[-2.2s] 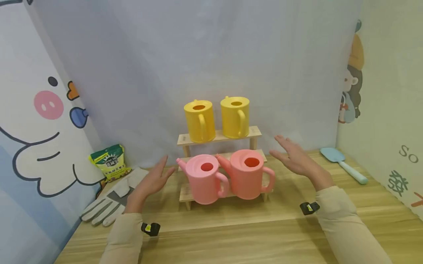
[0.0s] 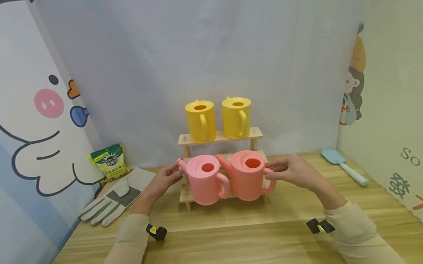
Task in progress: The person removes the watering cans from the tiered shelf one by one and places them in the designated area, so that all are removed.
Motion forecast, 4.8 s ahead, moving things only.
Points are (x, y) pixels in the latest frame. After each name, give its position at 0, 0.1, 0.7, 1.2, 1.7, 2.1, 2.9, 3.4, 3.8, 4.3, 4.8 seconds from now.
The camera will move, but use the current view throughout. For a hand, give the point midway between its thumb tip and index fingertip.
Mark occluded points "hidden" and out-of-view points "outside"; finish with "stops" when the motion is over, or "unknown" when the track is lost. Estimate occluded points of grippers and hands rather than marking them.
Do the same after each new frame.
coral pink watering can: (248, 176) (248, 176) (250, 175) (251, 174) (261, 164) (272, 156) (299, 139) (290, 145) (281, 151) (277, 155) (275, 158)
right hand: (258, 171) (258, 171) (261, 166) (261, 163) (271, 154) (285, 146) (306, 135) (294, 142) (285, 150) (277, 155) (274, 159)

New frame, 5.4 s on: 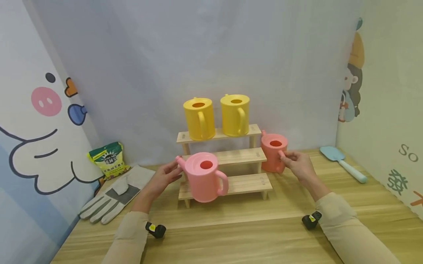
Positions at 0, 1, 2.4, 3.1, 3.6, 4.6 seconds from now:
right hand: (274, 153) (277, 149) (224, 166) (213, 173) stops

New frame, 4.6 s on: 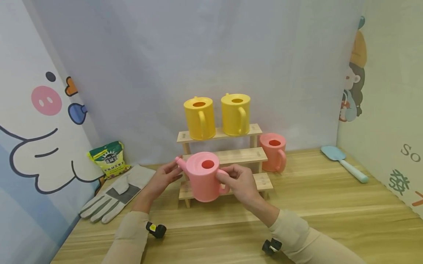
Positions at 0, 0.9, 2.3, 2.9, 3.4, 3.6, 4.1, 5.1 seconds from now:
light pink watering can: (204, 177) (213, 162) (286, 120) (306, 128) (304, 140) (303, 142) (300, 149) (297, 150)
right hand: (214, 171) (224, 160) (298, 120) (308, 128) (306, 141) (305, 144) (300, 150) (296, 148)

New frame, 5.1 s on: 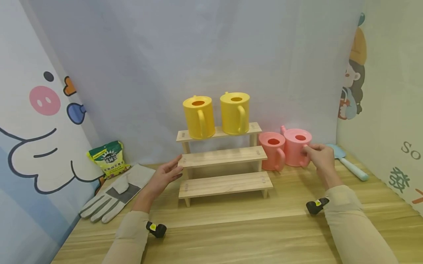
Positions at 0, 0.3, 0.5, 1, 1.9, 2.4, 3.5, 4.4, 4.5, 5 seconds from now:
right hand: (296, 146) (297, 146) (300, 144) (302, 133) (278, 128) (250, 124) (235, 110) stops

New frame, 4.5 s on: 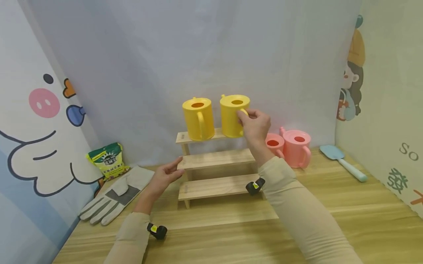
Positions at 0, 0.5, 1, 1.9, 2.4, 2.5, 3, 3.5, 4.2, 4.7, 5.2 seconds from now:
yellow watering can: (235, 116) (235, 116) (243, 117) (285, 132) (286, 148) (287, 149) (287, 162) (287, 168) (286, 172) (285, 177) (285, 177)
right hand: (236, 113) (236, 114) (246, 116) (287, 134) (292, 149) (293, 150) (293, 160) (294, 166) (291, 169) (291, 173) (292, 174)

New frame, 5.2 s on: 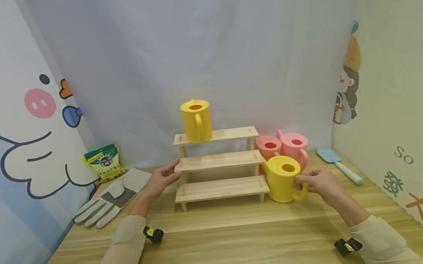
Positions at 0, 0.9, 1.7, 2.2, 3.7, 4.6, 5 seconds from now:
right hand: (289, 177) (288, 181) (289, 178) (282, 162) (200, 123) (195, 122) (200, 119)

